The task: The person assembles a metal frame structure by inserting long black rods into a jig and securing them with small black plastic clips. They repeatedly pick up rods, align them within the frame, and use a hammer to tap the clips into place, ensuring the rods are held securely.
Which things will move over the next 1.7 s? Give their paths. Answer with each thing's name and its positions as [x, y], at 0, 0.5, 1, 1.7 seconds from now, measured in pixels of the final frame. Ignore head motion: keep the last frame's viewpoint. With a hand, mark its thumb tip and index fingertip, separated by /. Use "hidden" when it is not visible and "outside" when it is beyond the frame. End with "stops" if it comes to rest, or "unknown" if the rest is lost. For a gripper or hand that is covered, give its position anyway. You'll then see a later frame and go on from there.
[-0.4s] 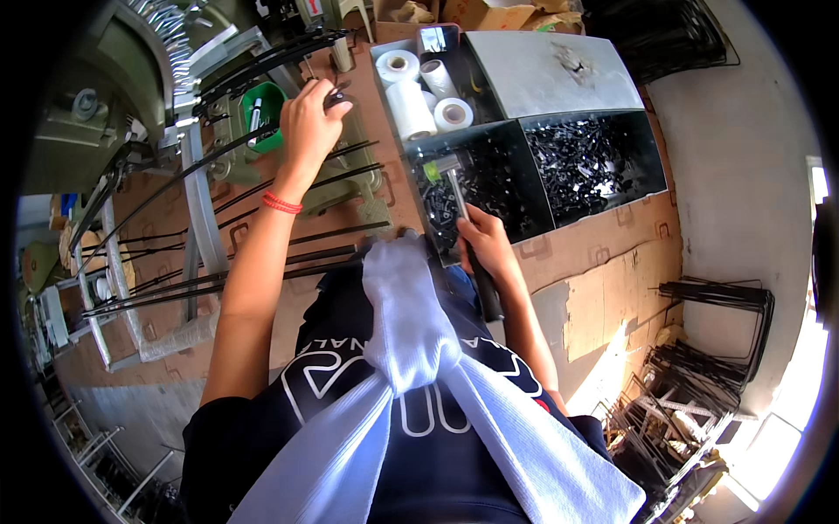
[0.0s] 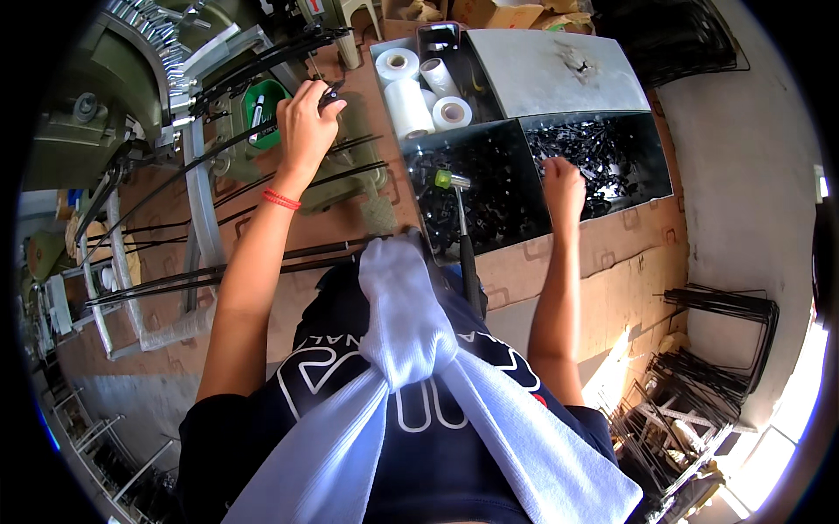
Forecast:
black plastic clip: hidden hidden [508, 154] [253, 284]
black plastic clip: hidden hidden [425, 161] [226, 272]
left hand: [341, 99]/[325, 97] [336, 109]/[319, 77] [438, 164]/[442, 144] [195, 253]/[199, 253]
right hand: [549, 160]/[545, 165] [547, 156]/[553, 158] [532, 124]/[529, 133] [226, 259]/[230, 265]

